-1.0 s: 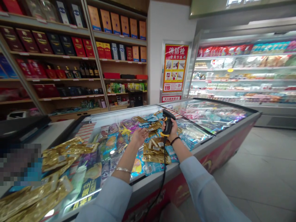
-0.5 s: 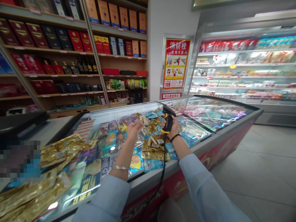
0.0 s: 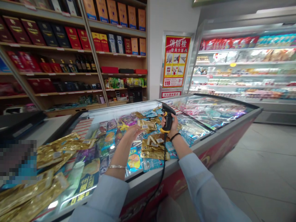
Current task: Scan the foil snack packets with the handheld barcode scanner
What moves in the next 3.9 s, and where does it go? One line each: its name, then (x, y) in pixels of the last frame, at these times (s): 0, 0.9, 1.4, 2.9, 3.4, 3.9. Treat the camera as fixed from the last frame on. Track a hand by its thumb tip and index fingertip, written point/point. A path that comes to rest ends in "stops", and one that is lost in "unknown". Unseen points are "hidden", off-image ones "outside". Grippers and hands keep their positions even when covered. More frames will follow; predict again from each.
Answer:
black and yellow barcode scanner: (168, 120) (164, 124) (163, 123) (91, 142) stops
small gold foil packet: (143, 125) (126, 109) (125, 109) (56, 142) hidden hidden
left hand: (142, 127)/(139, 125) (123, 113)/(123, 110) (123, 114)/(122, 110) (36, 141)/(31, 139) unknown
right hand: (171, 113)/(165, 115) (163, 118)/(159, 120) (164, 117)/(159, 119) (92, 131)/(82, 139) (93, 132)/(82, 140) (92, 134)/(84, 140)

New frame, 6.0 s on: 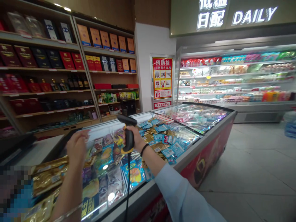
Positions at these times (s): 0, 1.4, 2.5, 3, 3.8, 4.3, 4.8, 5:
black and yellow barcode scanner: (129, 134) (164, 129) (164, 129) (164, 130) (164, 129) (166, 130) (163, 134) (163, 134)
small blue foil packet: hidden hidden hidden hidden (135, 130) (133, 125) (129, 124) (130, 125)
right hand: (125, 125)/(123, 130) (164, 125)/(162, 127) (165, 125)/(162, 127) (165, 125)/(162, 127) (165, 124)/(162, 126) (166, 126)/(162, 127) (161, 131)/(158, 131) (161, 131)/(157, 131)

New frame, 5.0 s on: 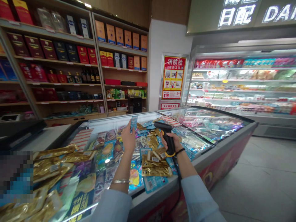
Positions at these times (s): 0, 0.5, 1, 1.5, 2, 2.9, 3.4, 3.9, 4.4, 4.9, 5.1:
black and yellow barcode scanner: (168, 138) (159, 134) (84, 150) (78, 163) (77, 164) (101, 146) (164, 126) (171, 134) (172, 135) stops
small blue foil packet: (134, 123) (102, 118) (44, 149) (51, 156) (50, 158) (52, 156) (46, 159) stops
left hand: (133, 128)/(131, 120) (101, 126)/(91, 115) (31, 157)/(33, 151) (28, 162)/(33, 159) (32, 161)/(34, 157) (35, 150)/(37, 147) (123, 131)/(121, 129) (156, 142)/(145, 139) (153, 146)/(147, 144) (146, 141)/(138, 139) (145, 143)/(136, 139)
right hand: (167, 134)/(162, 133) (159, 130)/(153, 131) (84, 142)/(80, 148) (73, 155)/(67, 164) (75, 153)/(70, 164) (99, 137)/(93, 143) (164, 118)/(161, 121) (173, 128)/(168, 130) (173, 129)/(169, 131) (171, 130)/(167, 131) (170, 130)/(166, 132)

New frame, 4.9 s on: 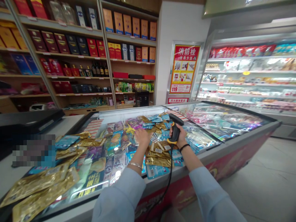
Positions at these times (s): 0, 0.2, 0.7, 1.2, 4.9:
black and yellow barcode scanner: (175, 129) (175, 129) (177, 129) (176, 133) (116, 143)
small gold foil packet: hidden (149, 131) (147, 121) (138, 115) hidden
left hand: (151, 133)/(144, 131) (150, 135)/(142, 130) (145, 123)/(145, 121) (133, 118)/(132, 117) (52, 150)/(45, 141)
right hand: (176, 124)/(172, 125) (176, 124)/(172, 125) (178, 124)/(173, 125) (175, 128)/(170, 129) (116, 131)/(110, 137)

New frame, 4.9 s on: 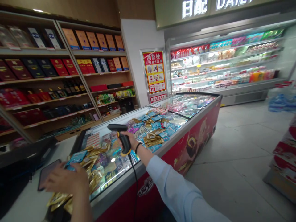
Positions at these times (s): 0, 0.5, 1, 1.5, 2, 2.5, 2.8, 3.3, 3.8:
black and yellow barcode scanner: (123, 139) (157, 116) (163, 119) (163, 118) (161, 124) (160, 125) (161, 124) (158, 124) (110, 140)
gold foil packet: hidden hidden (155, 135) (151, 129) (135, 119) (136, 120) (137, 119) (125, 124) (69, 166)
left hand: (82, 157)/(72, 155) (138, 125)/(137, 123) (150, 130)/(149, 133) (147, 126)/(145, 128) (130, 121)/(129, 121) (130, 121)/(130, 119) (130, 121)/(131, 119) (116, 128)/(117, 124) (63, 175)/(49, 172)
right hand: (121, 131)/(118, 137) (156, 111)/(153, 113) (163, 114)/(160, 116) (163, 114)/(160, 116) (158, 121)/(156, 123) (158, 122)/(156, 124) (158, 122)/(156, 124) (156, 118)/(153, 122) (106, 135)/(104, 139)

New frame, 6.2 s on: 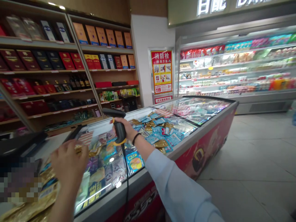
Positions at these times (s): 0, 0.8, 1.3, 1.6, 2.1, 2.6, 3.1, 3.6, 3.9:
black and yellow barcode scanner: (119, 127) (161, 115) (158, 117) (157, 119) (155, 124) (155, 124) (155, 125) (156, 124) (152, 123)
gold foil packet: (80, 150) (53, 171) stops
small blue foil packet: (153, 140) (153, 140) (153, 141) (145, 132) (122, 123) (120, 123) (117, 123) (118, 124) (103, 126)
left hand: (84, 144)/(83, 143) (144, 132)/(143, 135) (153, 144)/(147, 138) (147, 135)/(142, 130) (120, 125)/(117, 124) (118, 125)/(116, 123) (116, 125)/(114, 123) (117, 125)/(115, 123) (101, 127)/(99, 125)
right hand: (115, 118)/(111, 123) (160, 108)/(157, 112) (158, 112)/(155, 115) (156, 113)/(153, 116) (150, 121)/(151, 123) (151, 122)/(151, 124) (151, 123)/(151, 125) (151, 120)/(151, 123) (149, 119)/(147, 123)

